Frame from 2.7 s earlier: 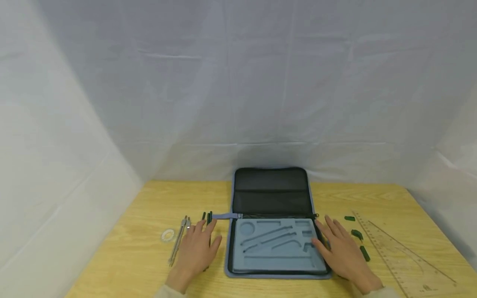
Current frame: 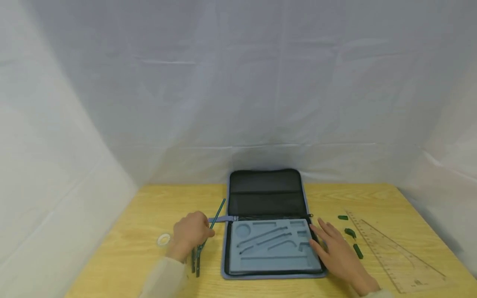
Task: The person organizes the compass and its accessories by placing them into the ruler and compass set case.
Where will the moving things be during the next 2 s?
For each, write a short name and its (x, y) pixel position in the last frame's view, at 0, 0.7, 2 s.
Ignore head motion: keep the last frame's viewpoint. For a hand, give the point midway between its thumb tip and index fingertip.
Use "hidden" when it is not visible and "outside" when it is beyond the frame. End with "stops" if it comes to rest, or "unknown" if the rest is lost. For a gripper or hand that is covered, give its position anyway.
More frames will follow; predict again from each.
green pencil: (212, 224) (255, 223) (279, 260)
left hand: (206, 231) (238, 231) (258, 259)

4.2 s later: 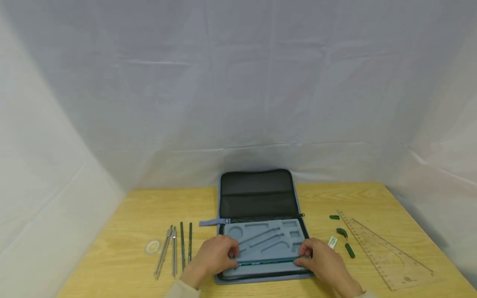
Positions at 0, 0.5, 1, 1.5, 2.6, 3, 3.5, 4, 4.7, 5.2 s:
green pencil: (268, 262) (265, 264) (246, 265) stops
green pencil: (190, 247) (190, 247) (190, 247) (190, 247) (174, 251) (180, 249) (187, 251) (192, 235) (223, 227) (252, 242)
left hand: (232, 259) (231, 258) (205, 239) (188, 239) (185, 256) (185, 254) (187, 253) (190, 241) (212, 232) (236, 242)
right hand: (290, 256) (288, 255) (282, 235) (262, 232) (236, 242) (241, 240) (246, 240) (254, 236) (271, 230) (288, 227)

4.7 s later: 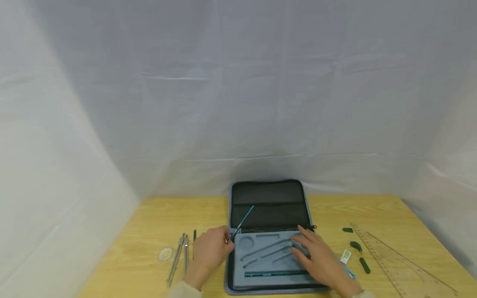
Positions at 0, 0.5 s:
green pencil: (238, 228) (265, 245)
left hand: (223, 240) (247, 251)
right hand: (282, 240) (300, 237)

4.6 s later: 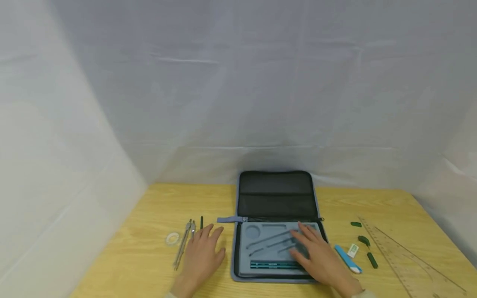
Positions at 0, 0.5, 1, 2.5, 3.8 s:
green pencil: (202, 224) (202, 224) (202, 224) (210, 242) (286, 248)
left hand: (218, 236) (203, 241) (196, 248) (199, 250) (253, 250)
right hand: (281, 238) (267, 241) (257, 244) (265, 247) (303, 239)

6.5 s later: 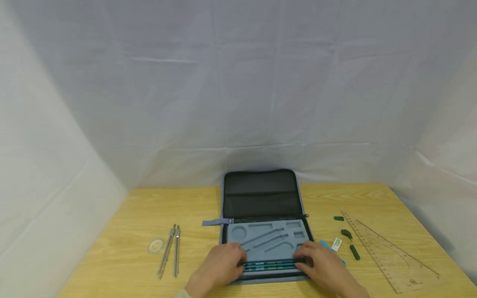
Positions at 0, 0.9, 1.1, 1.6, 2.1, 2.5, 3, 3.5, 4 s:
green pencil: (271, 262) (261, 263) stops
silver metal compass: (177, 250) (177, 250) (177, 250) (177, 250) (177, 250) (177, 250) (171, 244) (176, 240) (177, 242)
left hand: (238, 263) (225, 248) (215, 245) (190, 240) (176, 242) (174, 241) (175, 244) (174, 241) (177, 245)
right hand: (285, 260) (280, 246) (275, 243) (261, 237) (245, 237) (234, 239) (223, 241) (226, 242) (231, 241)

